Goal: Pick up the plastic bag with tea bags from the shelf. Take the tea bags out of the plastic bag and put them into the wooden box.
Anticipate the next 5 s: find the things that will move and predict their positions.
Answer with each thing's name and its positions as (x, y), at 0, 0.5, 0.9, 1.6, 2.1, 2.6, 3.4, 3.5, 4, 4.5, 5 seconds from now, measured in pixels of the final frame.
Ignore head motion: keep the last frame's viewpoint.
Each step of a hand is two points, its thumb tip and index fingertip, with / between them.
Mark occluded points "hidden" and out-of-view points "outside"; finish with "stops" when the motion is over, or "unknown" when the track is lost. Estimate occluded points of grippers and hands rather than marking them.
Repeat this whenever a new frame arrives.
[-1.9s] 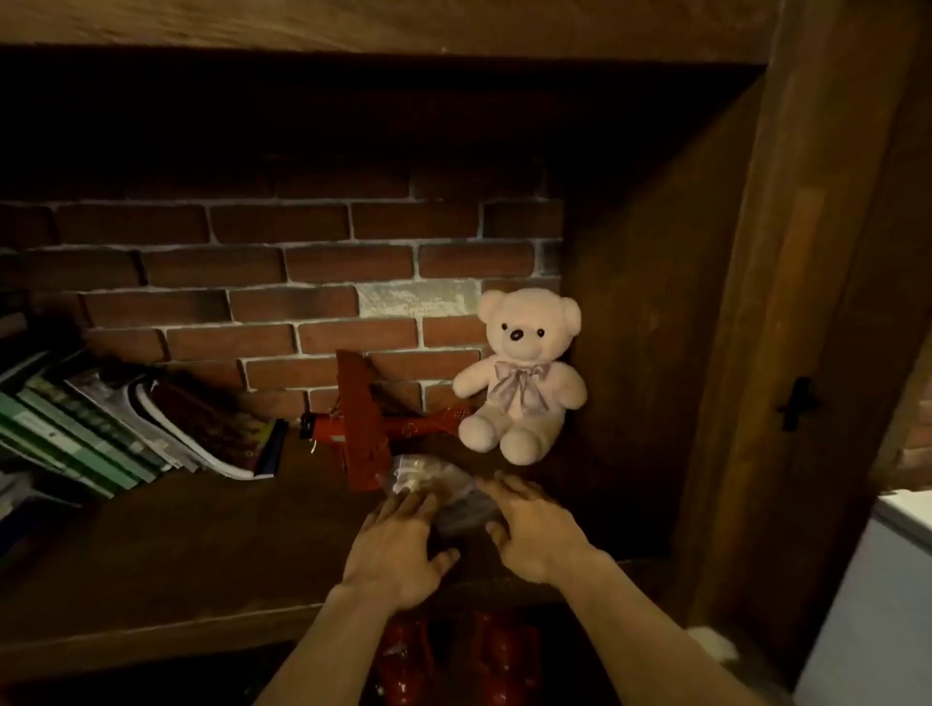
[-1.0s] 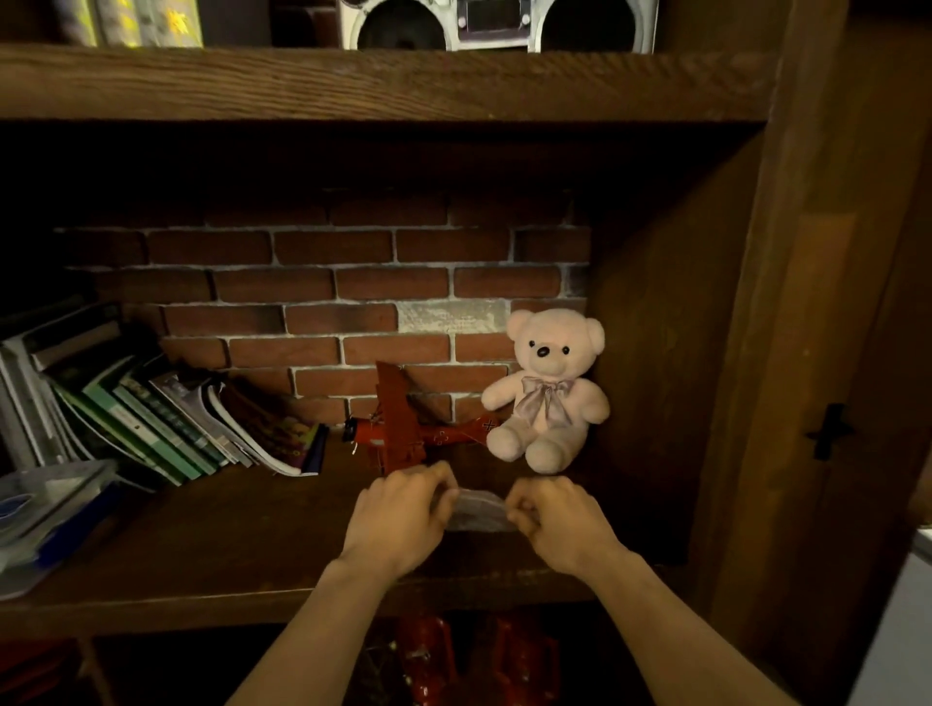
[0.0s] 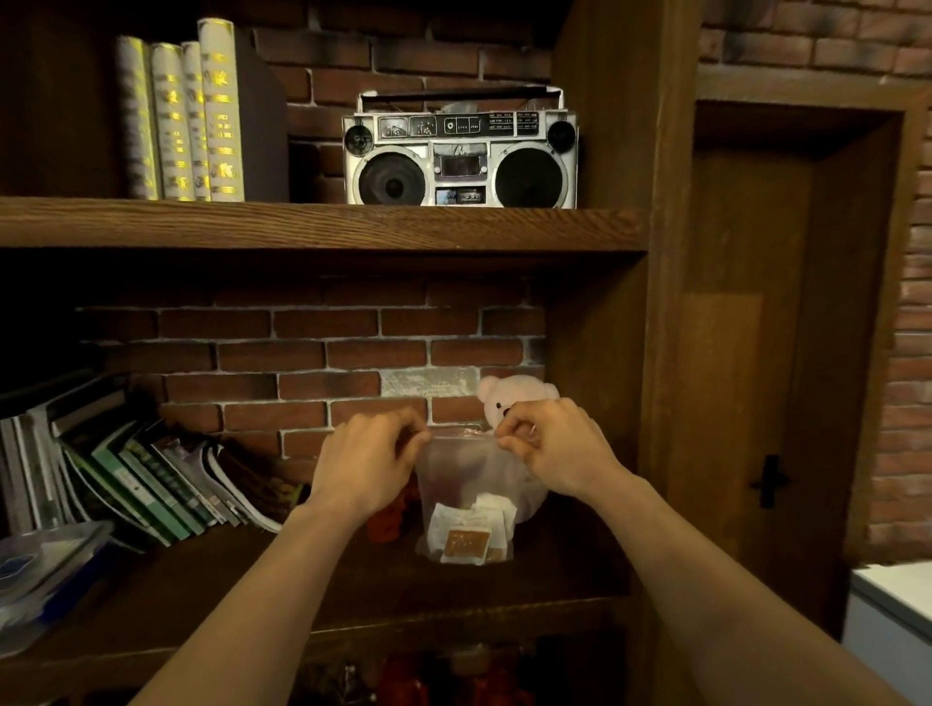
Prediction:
clear plastic zip bag: (470, 498) (449, 529) (461, 564) outside hidden hidden hidden hidden hidden hidden hidden
bunch of brown and white tea bags: (470, 533) (449, 567) (457, 601) outside hidden hidden hidden hidden hidden hidden hidden
left hand: (429, 431)/(427, 431) (405, 450)/(406, 452) (427, 488)/(427, 488) outside unknown
right hand: (502, 439)/(497, 436) (479, 459)/(476, 457) (501, 503)/(494, 502) outside unknown

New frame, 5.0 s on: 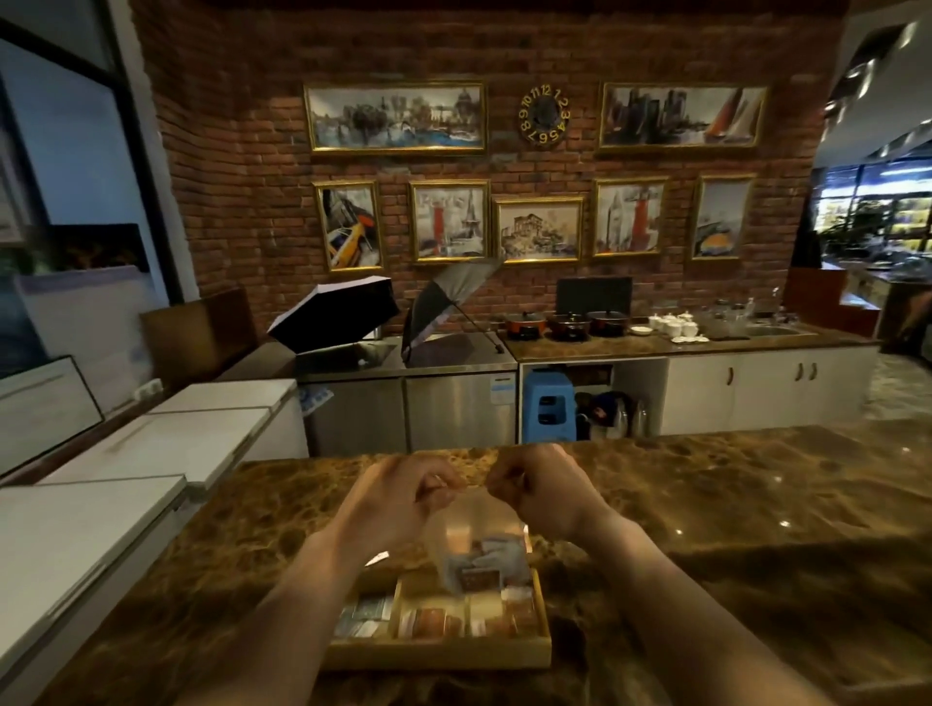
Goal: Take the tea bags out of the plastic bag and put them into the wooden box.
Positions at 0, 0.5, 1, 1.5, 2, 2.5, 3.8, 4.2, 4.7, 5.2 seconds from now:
clear plastic zip bag: (478, 542) (485, 529) (446, 502) (449, 507) (447, 500) (451, 492) (452, 498) (444, 485) (456, 476) (461, 453)
bunch of brown and white tea bags: (485, 565) (493, 557) (445, 528) (449, 526) (447, 517) (451, 506) (454, 509) (444, 509) (453, 500) (494, 478)
left hand: (456, 493)/(463, 486) (464, 473)/(468, 475) (457, 453)/(456, 438) (452, 445)/(454, 448) (455, 444)/(457, 440) (461, 442)/(459, 439) (437, 425)/(438, 447) (400, 433)/(406, 455) (418, 431)/(435, 438) (415, 439)/(428, 439)
right hand: (498, 487)/(489, 490) (493, 459)/(491, 457) (460, 450)/(453, 456) (457, 455)/(455, 457) (457, 433)/(457, 444) (461, 431)/(455, 437) (461, 439)/(452, 453) (485, 435)/(478, 453) (505, 496)/(493, 503) (500, 477)/(491, 480)

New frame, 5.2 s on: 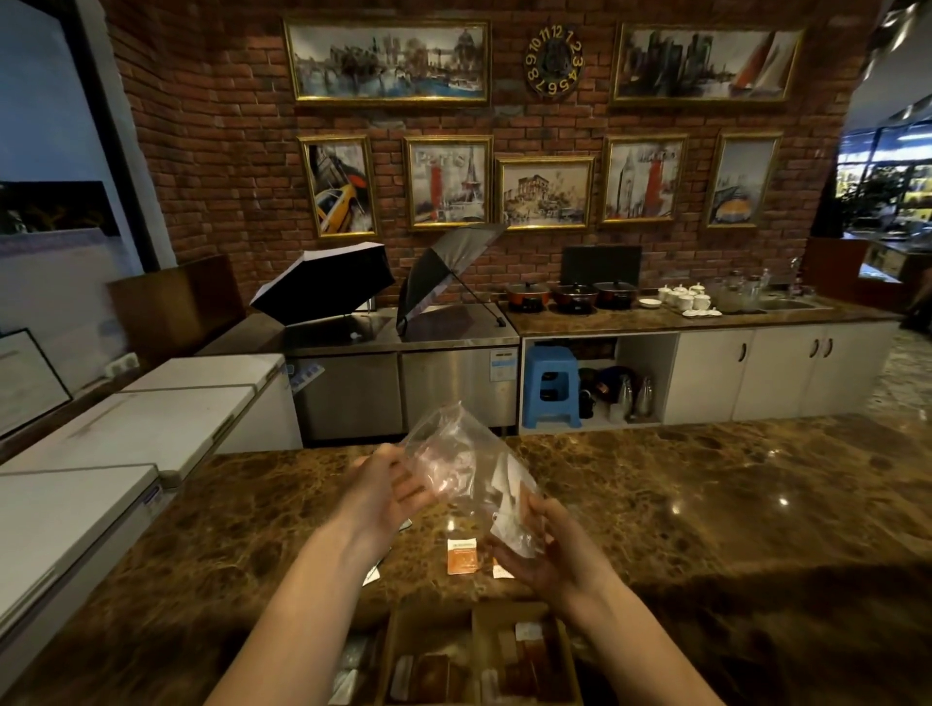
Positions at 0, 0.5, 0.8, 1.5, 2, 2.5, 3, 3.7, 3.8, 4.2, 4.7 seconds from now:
clear plastic zip bag: (469, 473) (475, 541) (454, 620) (448, 603) (443, 573) (454, 543) (528, 596) (524, 520) (526, 510) (572, 500) (639, 526)
bunch of brown and white tea bags: (511, 505) (521, 532) (481, 576) (450, 626) (434, 658) stops
brown tea bag: hidden hidden hidden hidden hidden (482, 517) (499, 568) (525, 647) stops
left hand: (409, 457)/(425, 457) (400, 478)/(403, 479) (460, 530)/(452, 504) (445, 547)/(438, 546) (428, 519)/(433, 518) (452, 488)/(446, 492) (517, 528)/(515, 530) (519, 560)/(489, 493) (512, 567)/(489, 499) (548, 500)/(518, 463) (628, 484)/(607, 478)
right hand: (520, 506)/(507, 506) (526, 516)/(537, 505) (490, 556)/(490, 539) (465, 547)/(453, 522) (462, 525)/(443, 499) (486, 496)/(464, 468) (541, 524)/(526, 500) (560, 468)/(555, 450) (575, 463)/(575, 447) (654, 465)/(679, 431) (742, 505)/(751, 469)

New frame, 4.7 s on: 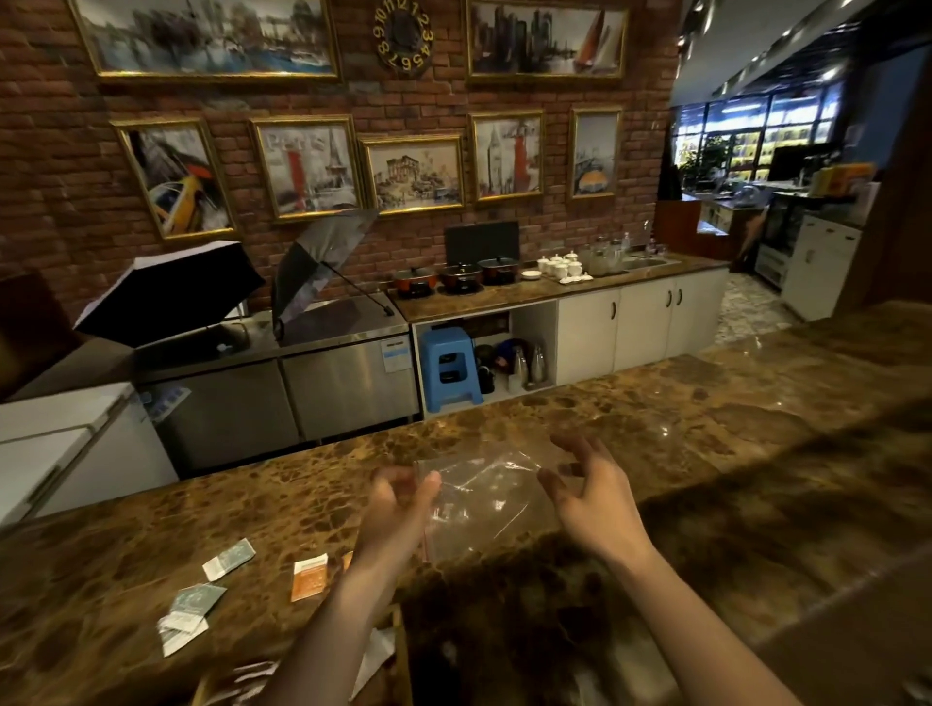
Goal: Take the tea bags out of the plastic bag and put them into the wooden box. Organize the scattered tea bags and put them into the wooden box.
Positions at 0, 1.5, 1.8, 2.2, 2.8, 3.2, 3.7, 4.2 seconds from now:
clear plastic zip bag: (485, 502) (537, 597) (555, 589) stops
brown tea bag: hidden hidden hidden hidden (233, 698) (234, 657) hidden hidden
brown tea bag: (374, 655) (374, 655) (374, 655) (355, 670) (357, 622) (348, 653) (358, 680) (366, 679)
left hand: (435, 472)/(420, 469) (491, 607)/(489, 552) (356, 581)/(356, 532) (253, 688)/(278, 656) outside/(248, 678) (222, 654)/(214, 628) (260, 669)/(261, 637) (279, 648)/(285, 642)
right hand: (538, 470)/(549, 432) (567, 605)/(564, 562) (450, 584)/(445, 556) (334, 665)/(330, 643) (336, 621)/(324, 624) (367, 614)/(337, 612) (345, 635)/(341, 599) (329, 618)/(322, 611)

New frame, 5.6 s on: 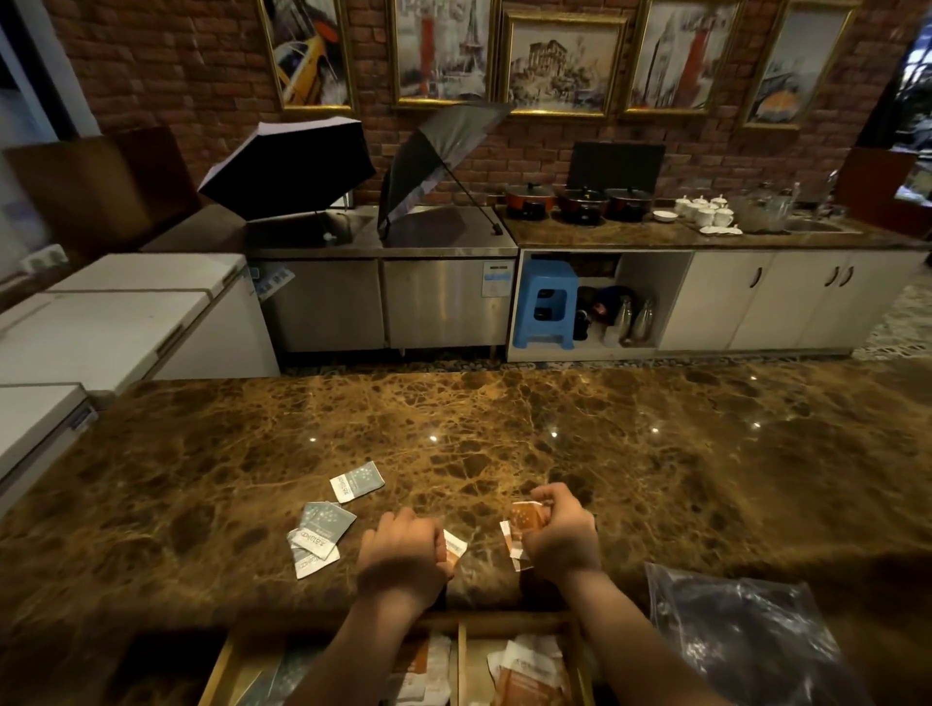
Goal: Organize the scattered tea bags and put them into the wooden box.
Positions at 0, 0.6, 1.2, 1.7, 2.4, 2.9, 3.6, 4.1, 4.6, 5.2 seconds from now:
orange tea bag: (450, 549) (439, 551) (501, 610) (538, 700) hidden hidden hidden hidden hidden hidden
pair of orange tea bags: (524, 531) (511, 556) (546, 577) (572, 636) (508, 693) hidden hidden hidden hidden hidden
small stack of grey-green tea bags: (322, 527) (322, 527) (322, 527) (322, 527) (322, 527) (322, 527) (325, 521) (302, 496) (226, 534) (216, 538)
grey-green tea bag: (357, 482) (357, 482) (357, 482) (357, 482) (357, 482) (357, 482) (357, 482) (357, 482) (339, 488) (302, 536)
grey-green tea bag: (313, 558) (313, 558) (313, 558) (313, 558) (313, 558) (313, 558) (313, 558) (313, 558) (313, 558) (290, 561)
left hand: (450, 550)/(440, 551) (425, 549)/(436, 537) (483, 612)/(491, 577) outside/(532, 686) (406, 682)/(417, 680) (384, 667)/(393, 660) (335, 520)/(308, 489) (298, 508)/(294, 461) (230, 548)/(213, 501) (219, 546)/(201, 507)
right hand: (523, 522)/(530, 500) (501, 548)/(522, 515) (558, 568)/(558, 547) (598, 626)/(576, 594) (495, 688)/(476, 641) (454, 648)/(453, 637) (400, 538)/(397, 529) (374, 513)/(377, 504) (353, 495)/(336, 465) (296, 548)/(310, 535)

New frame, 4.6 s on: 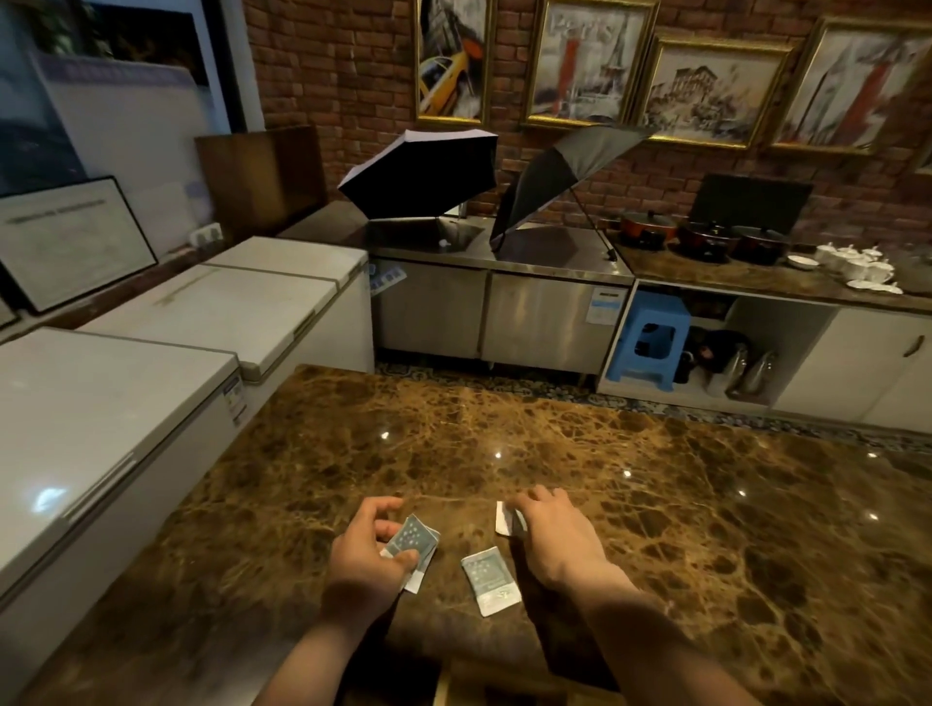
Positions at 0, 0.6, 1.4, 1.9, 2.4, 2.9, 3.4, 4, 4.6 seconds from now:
small stack of grey-green tea bags: (412, 547) (411, 552) (405, 581) (430, 576) outside outside outside stops
grey-green tea bag: (510, 518) (479, 565) (472, 587) (508, 564) (562, 610) (574, 645) outside hidden hidden
grey-green tea bag: (491, 581) (471, 591) (470, 617) (508, 598) (567, 648) (585, 685) outside hidden hidden
left hand: (412, 562)/(406, 511) (412, 561)/(398, 515) (406, 593)/(385, 540) (437, 590)/(412, 535) outside/(493, 654) outside/(511, 703) (493, 676)/(478, 604) (462, 661)/(433, 581) (623, 673)/(542, 535)
right hand: (531, 531)/(509, 493) (479, 579)/(489, 567) (476, 580)/(489, 565) (509, 584)/(514, 561) (589, 625)/(579, 600) (596, 638)/(592, 618) (588, 693)/(550, 684) outside/(529, 658) outside/(755, 595)

